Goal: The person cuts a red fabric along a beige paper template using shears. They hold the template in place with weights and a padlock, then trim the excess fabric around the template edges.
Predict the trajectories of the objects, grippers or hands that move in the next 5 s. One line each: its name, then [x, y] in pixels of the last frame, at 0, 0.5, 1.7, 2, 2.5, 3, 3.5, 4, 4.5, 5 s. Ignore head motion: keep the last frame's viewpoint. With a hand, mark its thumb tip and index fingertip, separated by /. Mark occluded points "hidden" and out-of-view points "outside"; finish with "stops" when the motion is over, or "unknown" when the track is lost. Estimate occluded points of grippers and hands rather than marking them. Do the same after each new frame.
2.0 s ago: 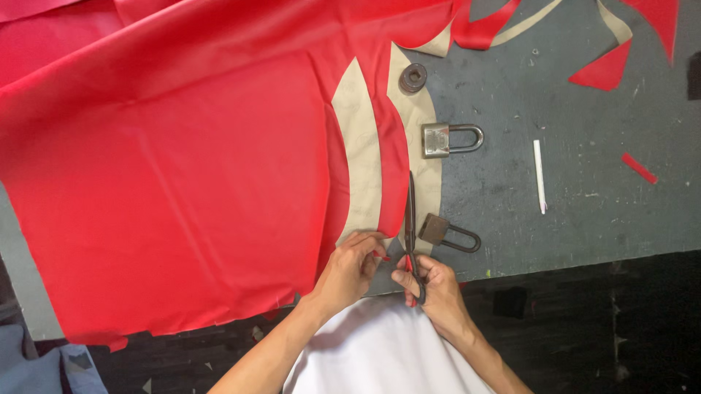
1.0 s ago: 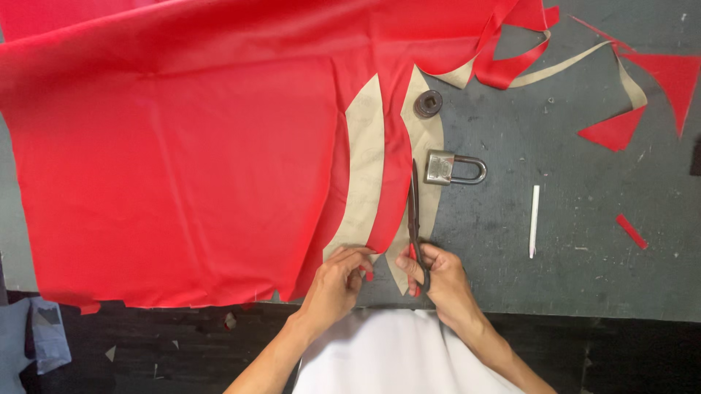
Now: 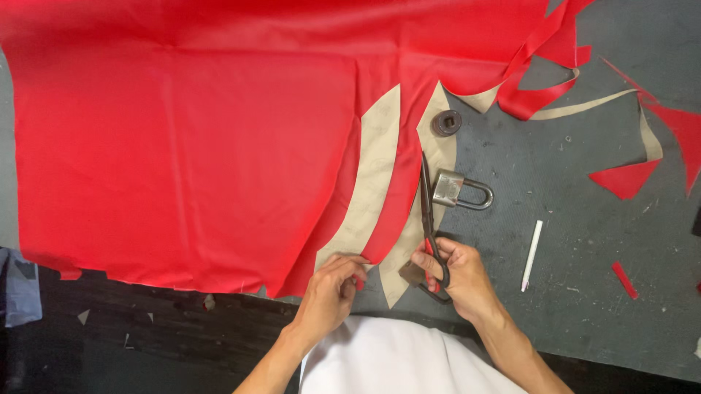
black shears with red handle: [427, 213] [434, 201] [437, 213] [428, 192] [422, 189] [420, 187] [426, 174] [432, 160] [435, 155] [449, 185]
large red fabric sheet: [208, 153] [208, 159] [217, 148] [220, 138] [220, 130] [215, 131] [205, 132] [199, 137] [195, 142] [189, 145]
left hand: [345, 284]/[360, 278] [346, 287]/[360, 280] [305, 247]/[315, 233] [307, 247]/[317, 234] [306, 252]/[318, 236] [305, 252]/[317, 237] [304, 250]/[315, 236] [305, 252]/[315, 238] [308, 255]/[316, 240] [391, 296]/[396, 272]
right hand: [414, 253]/[415, 254] [428, 244]/[429, 246] [423, 260]/[425, 256] [404, 230]/[403, 231] [389, 218]/[393, 220] [386, 213]/[391, 215] [391, 199]/[396, 204] [398, 182]/[402, 188] [399, 182]/[406, 188] [422, 216]/[433, 215]

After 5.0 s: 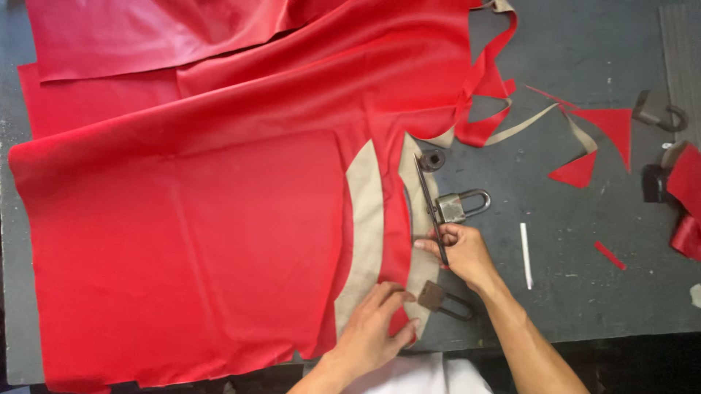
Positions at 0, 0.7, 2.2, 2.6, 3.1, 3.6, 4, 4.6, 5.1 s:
black shears with red handle: [432, 210] [574, 184] [591, 177] stops
rusty brown padlock: [440, 300] [512, 271] [556, 237] [553, 222] stops
white marking pen: [526, 256] [526, 256] [567, 255] [559, 269] [587, 267] [577, 262] [497, 281] [475, 291] [484, 283]
curved beige template with red reverse: [422, 224] [422, 224] [441, 221] [453, 205] [495, 199] stops
curved red cut piece with beige reverse: hidden hidden [461, 258] [437, 217] [449, 208] [436, 207] stops
large red fabric sheet: [214, 230] [274, 256] stops
left hand: [413, 324]/[410, 300] [484, 279]/[469, 242] [458, 275]/[426, 251] [458, 273]/[454, 239] [494, 267]/[485, 233] [464, 292]/[447, 244] [453, 304]/[439, 245] [452, 305]/[437, 244] [450, 302]/[435, 241]
right hand: [417, 243]/[427, 240] [579, 224]/[591, 175] [544, 259]/[561, 238] [540, 267]/[546, 250] [588, 262]/[576, 246] [577, 235]/[550, 255] [482, 279]/[473, 274] [463, 294]/[454, 286] [470, 284]/[458, 275]

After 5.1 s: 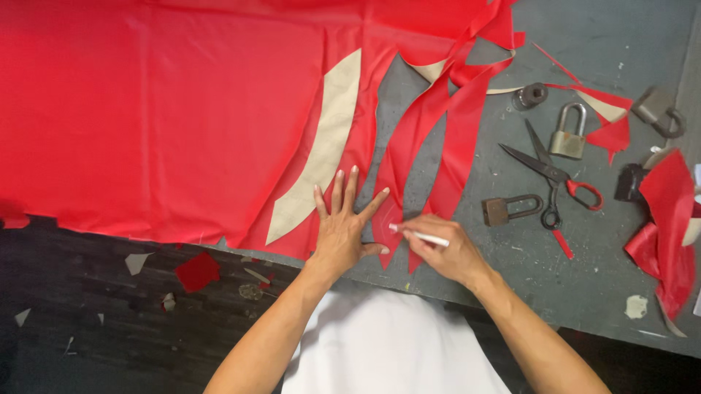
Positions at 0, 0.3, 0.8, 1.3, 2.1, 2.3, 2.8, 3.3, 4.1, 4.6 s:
white marking pen: [421, 235] [426, 237] [549, 254] [550, 261] [551, 262] [553, 264] [562, 262] [558, 259] stops
curved beige template with red reverse: [458, 164] [458, 164] [458, 164] [458, 164] [458, 164] [487, 112] [296, 87] hidden hidden hidden
curved red cut piece with beige reverse: [398, 159] [398, 159] [407, 150] [413, 158] [462, 156] [453, 187] [272, 16] [200, 108] stops
curved beige template: [330, 148] [330, 148] [330, 148] [330, 148] [330, 148] [330, 148] [330, 148] [330, 148] [351, 138] [350, 140]
left hand: [385, 256]/[387, 188] [383, 252]/[384, 185] [419, 183]/[396, 144] [416, 189]/[390, 147] [464, 203]/[470, 163] [450, 176]/[457, 154] [236, 32]/outside [281, 154]/[262, 122] [344, 174]/[345, 143] [343, 175]/[345, 143]
right hand: [408, 236]/[399, 225] [413, 234]/[406, 225] [538, 244]/[542, 228] [537, 251]/[542, 238] [540, 253]/[543, 239] [541, 254]/[545, 240] [550, 252]/[554, 239] [546, 247]/[551, 235] stops

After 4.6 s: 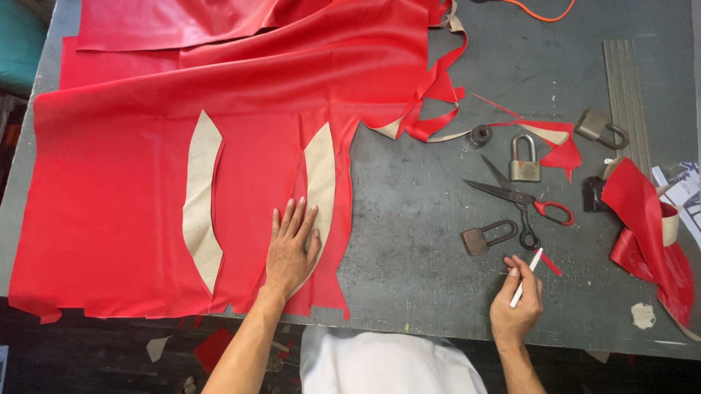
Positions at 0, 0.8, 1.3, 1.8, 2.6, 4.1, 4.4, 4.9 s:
white marking pen: [526, 278] [526, 274] [360, 244] [358, 233] [359, 226] [360, 247] [373, 248] [370, 257]
large red fabric sheet: [208, 188] [208, 188] [208, 188] [123, 152] [155, 132] [143, 136] stops
left hand: [316, 233]/[314, 206] [315, 230]/[312, 204] [326, 205]/[328, 171] [325, 206]/[324, 168] [295, 110]/[294, 84] [324, 232]/[337, 184] [321, 236]/[334, 199] [315, 262]/[333, 209]
right hand: [512, 270]/[514, 257] [510, 265]/[515, 251] [339, 261]/[345, 228] [338, 245]/[345, 216] [329, 242]/[351, 210] [333, 261]/[349, 231] [340, 258]/[366, 231] [335, 263]/[365, 238]

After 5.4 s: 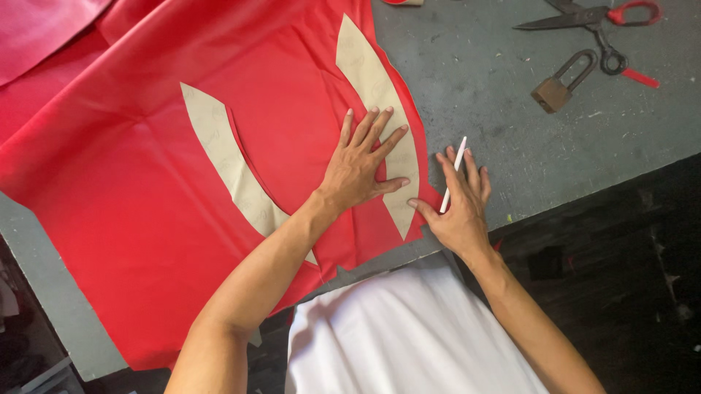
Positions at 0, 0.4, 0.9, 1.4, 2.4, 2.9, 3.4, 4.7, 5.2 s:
silver padlock: outside outside outside outside outside outside outside outside [398, 35]
rusty brown padlock: [561, 85] [561, 85] [561, 85] [569, 75] [411, 178] [408, 198] stops
round metal socket weight: outside outside outside outside outside outside outside [396, 114] [396, 114]
white marking pen: [453, 174] [453, 176] [454, 165] [621, 80] [429, 160] [489, 110] outside outside outside
left hand: [409, 185]/[406, 125] [406, 191]/[406, 124] [403, 211]/[407, 141] [403, 209]/[406, 138] [394, 218]/[397, 136] [390, 157]/[394, 126] [397, 156]/[375, 89] [397, 160]/[372, 81] [390, 157]/[366, 77]
right hand: [410, 206]/[441, 156] [410, 205]/[441, 158] [414, 194]/[441, 148] [543, 79]/[590, 76] [404, 196]/[402, 157] [456, 149]/[463, 106] outside outside [395, 63]/[384, 10]

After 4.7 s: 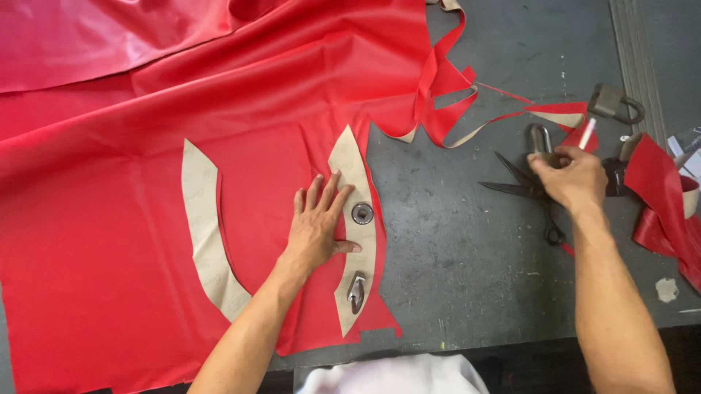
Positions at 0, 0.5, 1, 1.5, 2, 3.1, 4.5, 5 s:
black shears with red handle: [535, 193] [535, 193] [535, 193] [535, 193] [548, 206] [454, 389] outside outside
silver padlock: [541, 151] [378, 160] [355, 148] [350, 162] stops
white marking pen: [584, 140] [396, 137] [364, 128] [465, 150] [471, 171] [471, 171] hidden hidden
left hand: [356, 257]/[349, 187] [350, 252]/[346, 183] [348, 254]/[345, 185] [351, 253]/[343, 186] [360, 293]/[347, 246] [372, 318]/[386, 289] [352, 350]/[377, 306] [351, 349]/[376, 304]
right hand: [534, 162]/[561, 155] [370, 183]/[370, 145] [345, 173]/[341, 134] [453, 168]/[455, 152] [551, 198]/[569, 187] outside/[434, 383] outside outside

